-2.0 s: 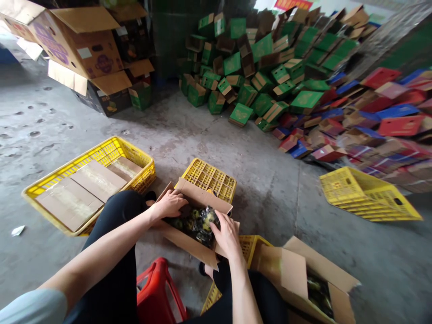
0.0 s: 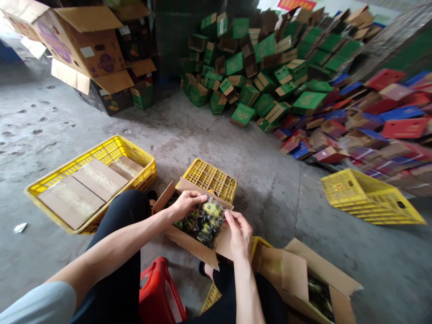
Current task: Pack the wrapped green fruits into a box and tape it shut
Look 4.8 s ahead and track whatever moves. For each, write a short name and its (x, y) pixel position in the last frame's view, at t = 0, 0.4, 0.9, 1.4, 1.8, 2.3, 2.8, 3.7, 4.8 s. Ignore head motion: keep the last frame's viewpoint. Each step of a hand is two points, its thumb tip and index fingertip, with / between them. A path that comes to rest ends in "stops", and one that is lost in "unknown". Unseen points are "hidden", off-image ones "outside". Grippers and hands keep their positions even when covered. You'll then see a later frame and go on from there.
plastic-wrapped green fruit: (212, 211) (215, 211) (216, 211) (213, 210) (213, 211) (214, 211) (212, 211) (189, 205) hidden
plastic-wrapped green fruit: hidden hidden hidden hidden hidden hidden hidden (200, 225) (213, 215)
right hand: (226, 212)/(225, 214) (229, 212)/(227, 214) (229, 213)/(227, 211) (228, 213)/(223, 212) (225, 213)/(226, 207) (227, 213)/(226, 212) (221, 213)/(219, 207) (195, 231)/(190, 227) (233, 213)/(229, 216)

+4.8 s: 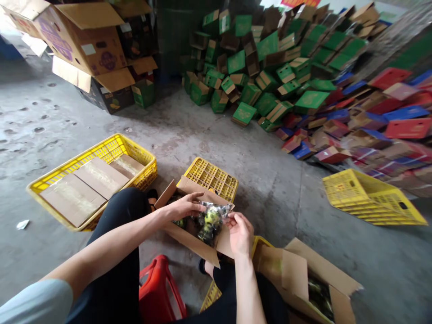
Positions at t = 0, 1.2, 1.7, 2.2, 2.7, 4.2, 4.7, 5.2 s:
plastic-wrapped green fruit: (213, 214) (211, 209) (209, 208) (212, 206) stops
left hand: (207, 209)/(205, 194) (209, 207)/(209, 204) (208, 197)/(206, 203) (210, 197)/(204, 205) (212, 202)/(214, 201) (206, 191)/(210, 196) (211, 209)/(209, 187) (206, 189)/(209, 212)
right hand: (234, 212)/(230, 215) (225, 211)/(227, 203) (225, 212)/(227, 212) (224, 211)/(226, 208) (226, 212)/(229, 207) (222, 211)/(224, 205) (228, 209)/(228, 209) (225, 209)/(223, 207)

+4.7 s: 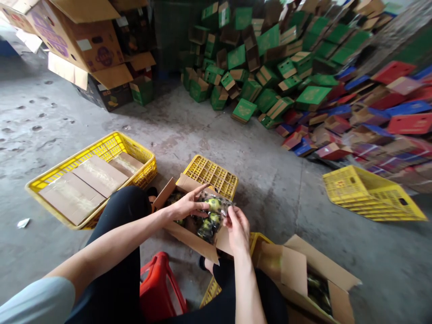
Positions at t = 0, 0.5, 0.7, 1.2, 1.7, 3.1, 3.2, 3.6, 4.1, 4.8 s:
plastic-wrapped green fruit: (215, 204) (215, 203) (218, 203) (198, 193) (189, 198) hidden hidden hidden hidden hidden
plastic-wrapped green fruit: hidden hidden hidden hidden (202, 221) (214, 209) (214, 210) (214, 208) (214, 205) (213, 203)
left hand: (210, 206)/(208, 184) (206, 187)/(209, 210) (210, 195)/(208, 204) (196, 188)/(196, 177) (185, 194)/(192, 190) (212, 206)/(208, 200) (213, 207)/(209, 201) (211, 198)/(207, 202) (211, 195)/(207, 200) (207, 189)/(208, 194)
right hand: (228, 207)/(228, 207) (225, 206)/(223, 204) (227, 206)/(224, 208) (216, 207)/(214, 206) (198, 215)/(199, 212) (226, 210)/(228, 201) (225, 210)/(224, 202) (225, 208)/(225, 205) (226, 208)/(228, 208) (225, 211)/(226, 212)

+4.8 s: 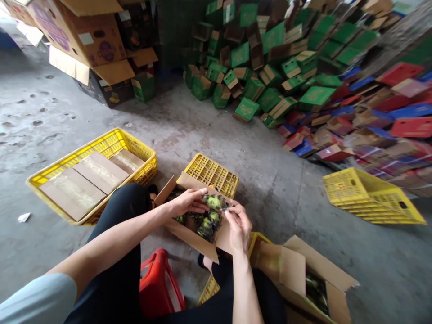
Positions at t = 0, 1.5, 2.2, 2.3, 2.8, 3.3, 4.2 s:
plastic-wrapped green fruit: (214, 202) (199, 195) hidden hidden hidden hidden hidden
plastic-wrapped green fruit: (214, 218) (214, 218) (213, 216) (211, 214) (214, 211) (213, 206) (214, 203)
left hand: (208, 189)/(209, 193) (199, 200)/(204, 190) (196, 210)/(200, 207) (200, 211)/(205, 202) (212, 215)/(213, 203) (212, 210)/(213, 198) (211, 192)/(205, 195)
right hand: (227, 211)/(228, 212) (226, 208)/(225, 206) (218, 217)/(216, 216) (219, 215)/(218, 214) (226, 211)/(225, 210) (222, 209)/(220, 205) (226, 207)/(225, 209)

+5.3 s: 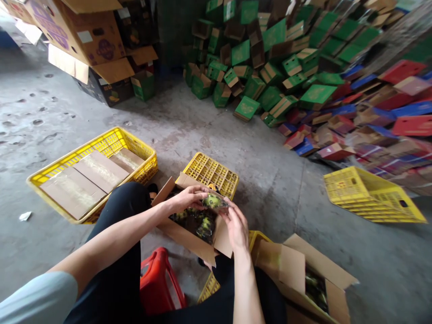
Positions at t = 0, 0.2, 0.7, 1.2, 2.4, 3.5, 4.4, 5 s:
plastic-wrapped green fruit: (213, 201) (214, 202) (215, 206) (211, 203) (198, 209) hidden hidden hidden
plastic-wrapped green fruit: (207, 224) (207, 224) (207, 224) (207, 224) (209, 220) (214, 207) (216, 199) (210, 202)
left hand: (210, 195)/(209, 193) (211, 198)/(211, 189) (212, 207)/(215, 196) (210, 202)/(212, 197) (199, 218)/(203, 206) (213, 203)/(213, 203) (212, 195)/(213, 192) (211, 193)/(207, 198)
right hand: (230, 206)/(225, 198) (235, 204)/(227, 197) (225, 207)/(223, 203) (223, 206)/(221, 202) (215, 218)/(210, 212) unknown

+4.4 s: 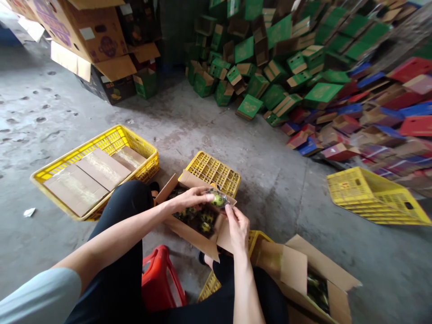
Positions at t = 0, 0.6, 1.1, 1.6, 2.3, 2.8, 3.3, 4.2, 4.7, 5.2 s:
plastic-wrapped green fruit: (218, 199) (213, 202) (213, 203) (190, 195) hidden hidden hidden hidden hidden hidden
plastic-wrapped green fruit: (206, 227) (206, 227) (206, 227) (206, 226) (218, 207) (217, 209) (220, 208) (218, 204) (218, 207) (220, 208)
left hand: (214, 194)/(215, 191) (213, 192)/(209, 198) (215, 200)/(214, 187) (187, 193)/(194, 190) (214, 203)/(216, 200) (214, 199)/(212, 203) (216, 198)/(217, 200) (216, 196)/(217, 195) (215, 197)/(211, 202) (217, 199)/(216, 198)
right hand: (226, 204)/(222, 204) (221, 206)/(224, 196) (227, 205)/(224, 199) (210, 224)/(205, 222) (228, 208)/(227, 208) (226, 206)/(223, 204) (230, 205)/(226, 204) (227, 206)/(224, 206) (229, 205)/(224, 211) (234, 205)/(232, 216)

